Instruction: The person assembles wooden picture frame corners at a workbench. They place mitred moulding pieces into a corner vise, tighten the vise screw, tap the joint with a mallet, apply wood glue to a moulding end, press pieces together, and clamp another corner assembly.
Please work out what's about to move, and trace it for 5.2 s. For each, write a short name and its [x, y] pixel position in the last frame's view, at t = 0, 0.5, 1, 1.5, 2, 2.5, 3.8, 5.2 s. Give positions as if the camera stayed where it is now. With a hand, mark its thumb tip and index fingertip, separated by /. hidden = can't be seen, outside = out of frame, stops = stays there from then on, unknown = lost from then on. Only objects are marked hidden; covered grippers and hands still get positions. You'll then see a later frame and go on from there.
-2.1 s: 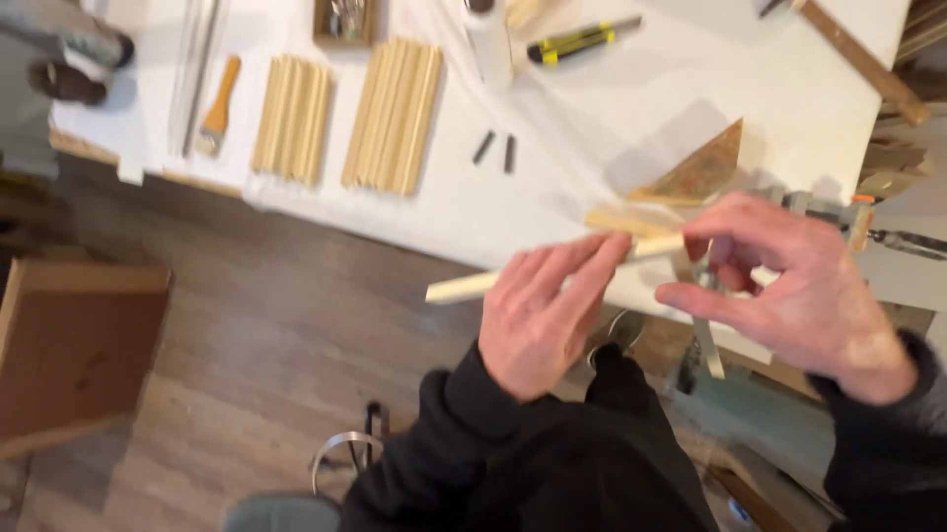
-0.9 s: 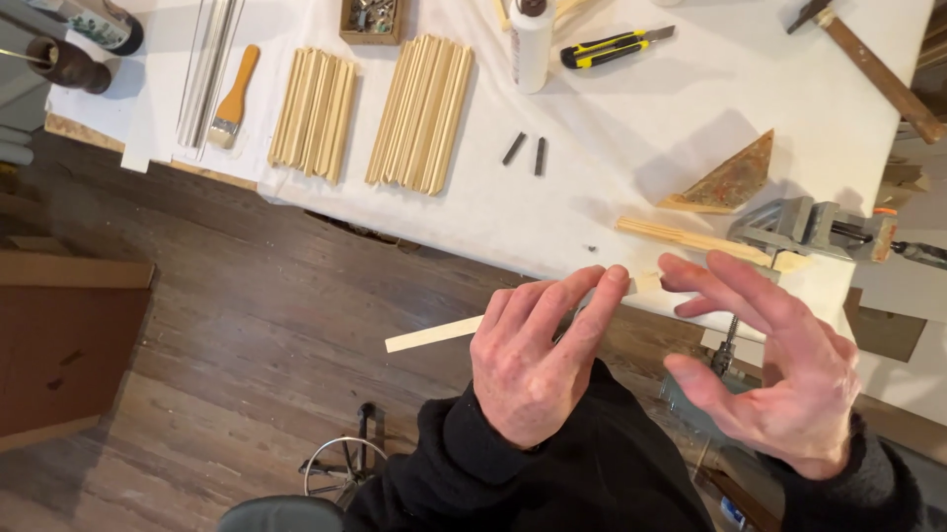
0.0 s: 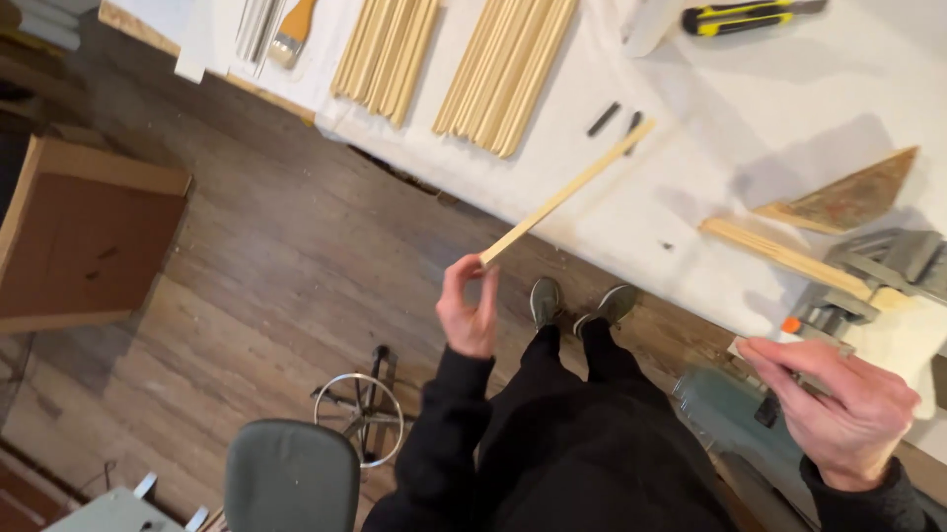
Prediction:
single thin wooden moulding strip: [565, 192] [552, 156] [558, 132] stops
small dark metal bar: [604, 118] [604, 118] [604, 118] [626, 91] hidden hidden hidden hidden
yellow and black utility knife: [744, 16] [744, 16] [744, 16] [744, 16] [744, 16] [744, 16] [848, 395] [833, 395]
left hand: [496, 273]/[482, 260] [513, 233]/[502, 225] [524, 220]/[505, 204] [615, 110]/[625, 92] outside [750, 23]/outside [870, 300]/[914, 277] [880, 302]/[921, 281]
right hand: [748, 353]/[759, 339] [718, 376]/[733, 377] [735, 371]/[713, 385] [715, 378]/[699, 385] [699, 369]/[690, 375] [715, 375]/[722, 393] [925, 333]/outside [924, 354]/[933, 318]

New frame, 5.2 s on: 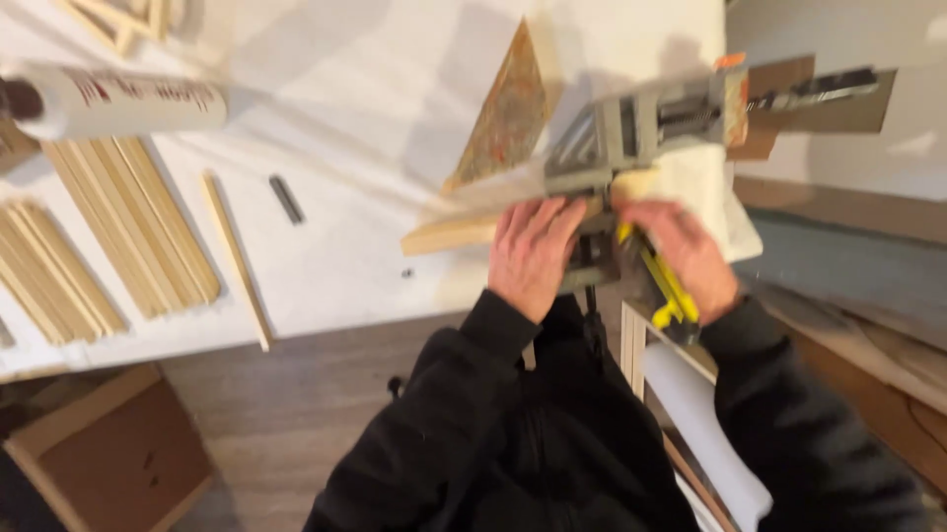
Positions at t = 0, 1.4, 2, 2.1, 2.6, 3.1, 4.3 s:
yellow and black utility knife: [658, 278] [702, 246] [761, 334] [730, 358] [580, 470] [424, 518] [292, 13]
left hand: [572, 231]/[583, 195] [575, 237]/[586, 198] [622, 383]/[612, 337] [592, 406]/[580, 383] [267, 530]/[283, 524] outside [195, 277]/[172, 277]
right hand: [650, 246]/[627, 214] [665, 216]/[675, 186] [697, 347]/[679, 318] [660, 387]/[641, 354] outside/[455, 493] outside [291, 104]/[248, 72]

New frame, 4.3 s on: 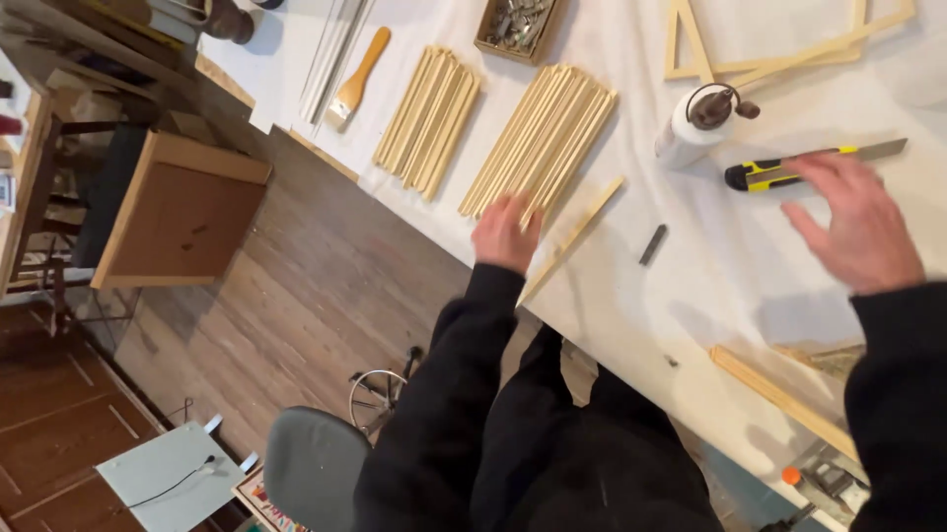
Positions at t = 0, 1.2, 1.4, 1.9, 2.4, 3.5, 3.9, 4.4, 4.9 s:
long mitred wooden moulding piece: [533, 207] [578, 243] [563, 246] [533, 272] [520, 280] [526, 285] [554, 304] [587, 358] [646, 480]
short mitred wooden moulding piece: hidden hidden hidden hidden hidden [481, 229] [570, 308] [586, 401] [642, 529]
left hand: [538, 211]/[527, 196] [529, 263]/[544, 255] [533, 270]/[544, 241] [435, 95]/[431, 95] [444, 98]/[437, 97] [492, 204]/[500, 198] [547, 315]/[545, 309] [551, 406]/[553, 388] outside/[608, 521]
right hand: [787, 210]/[790, 170] [571, 242]/[578, 226] [561, 240]/[573, 231] [556, 267]/[565, 254] [543, 275]/[551, 261] [551, 269]/[561, 255] [582, 289]/[589, 277] [629, 343]/[676, 320] [693, 475]/[721, 498]

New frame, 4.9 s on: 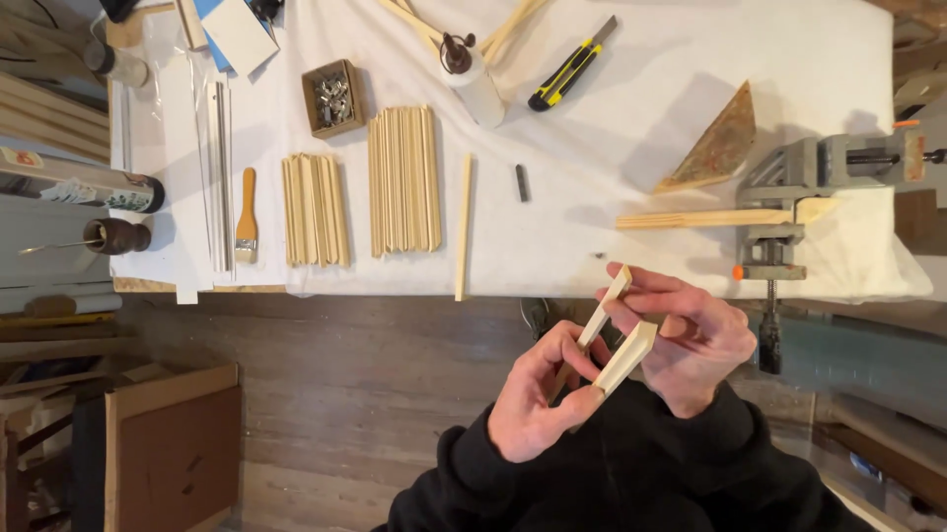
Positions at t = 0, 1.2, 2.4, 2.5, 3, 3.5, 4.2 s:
long mitred wooden moulding piece: [592, 328] [660, 370] [488, 380] [500, 353] [544, 319] [540, 316] [580, 305]
short mitred wooden moulding piece: [617, 366] [690, 407] [512, 373] [522, 342] [567, 318] [564, 317] [602, 308]
left hand: [598, 393]/[592, 381] [671, 437]/[661, 420] [514, 393]/[506, 387] [523, 361]/[513, 358] [564, 336]/[558, 330] [561, 335]/[555, 331] [606, 344]/[601, 337]
right hand: [619, 299]/[642, 298] [703, 324]/[720, 312] [566, 413]/[553, 377] [593, 394]/[577, 348] [678, 327]/[671, 335] [679, 349]/[686, 338] [627, 380]/[625, 351]

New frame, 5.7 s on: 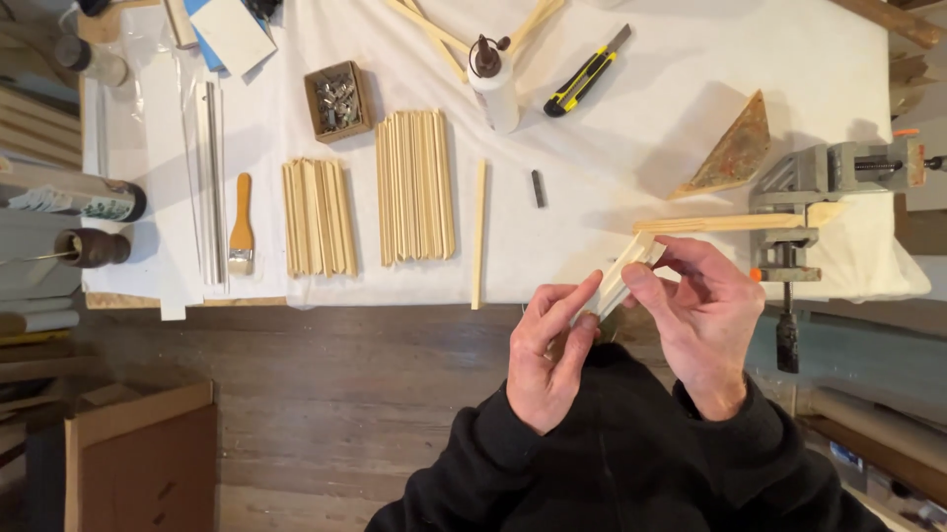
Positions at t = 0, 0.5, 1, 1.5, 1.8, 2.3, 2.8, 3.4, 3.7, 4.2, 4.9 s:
long mitred wooden moulding piece: [592, 293] [553, 281] [554, 263] [558, 250] [560, 246] [465, 282] [408, 350] [456, 284] stops
short mitred wooden moulding piece: [614, 293] [581, 277] [582, 259] [583, 246] [584, 241] [484, 272] [427, 338] [477, 285] stops
white glue bottle with brown cap: [494, 89] [494, 89] [494, 89] [494, 89] [494, 89] [494, 89] [500, 129] [674, 92] [686, 104] [678, 108] [698, 108]
left hand: [590, 323]/[597, 277] [583, 286]/[572, 254] [588, 263]/[576, 236] [590, 251]/[578, 226] [588, 248]/[578, 221] [495, 272]/[482, 249] [438, 326]/[423, 309] [502, 282]/[495, 248] [503, 288]/[499, 256] [505, 285]/[503, 253] [510, 281]/[508, 249]
right hand: [636, 269]/[649, 231] [606, 257]/[624, 225] [612, 245]/[632, 209] [613, 233]/[631, 202] [613, 230]/[630, 200] [577, 131]/[516, 158] [542, 89]/[491, 102] [763, 83]/[691, 72] [757, 84]/[713, 58] [742, 89]/[711, 51] [751, 88]/[738, 55]

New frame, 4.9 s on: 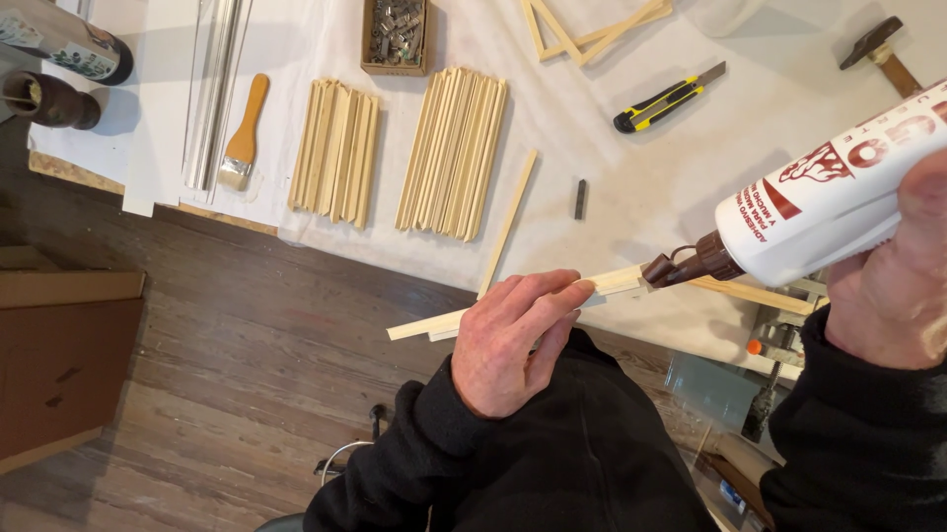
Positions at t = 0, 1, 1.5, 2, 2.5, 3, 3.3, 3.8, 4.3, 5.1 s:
long mitred wooden moulding piece: [515, 303] [520, 307] [436, 351] [406, 360] [476, 313] [676, 370] [765, 430] [816, 475] [813, 482] [805, 471]
short mitred wooden moulding piece: [539, 312] [544, 313] [457, 354] [427, 361] [497, 325] [695, 392] [786, 452] [840, 498] [837, 503] [830, 490]
white glue bottle with brown cap: [836, 192] [833, 151] [611, 81] [594, 69] [577, 61] stops
left hand: [570, 315]/[586, 283] [575, 321]/[588, 289] [483, 349]/[484, 320] [456, 355]/[451, 326] [518, 334]/[532, 305] [710, 405]/[752, 382] [799, 465]/[844, 447] [849, 509]/[903, 498] [844, 515]/[902, 502] [846, 495]/[896, 480]
right hand: [914, 195]/[890, 146] [905, 141]/[870, 103] [620, 125]/[627, 52] [579, 107]/[577, 106] [667, 296]/[647, 267] [824, 434]/[810, 398] [920, 494]/[915, 463] outside/[946, 467] outside outside

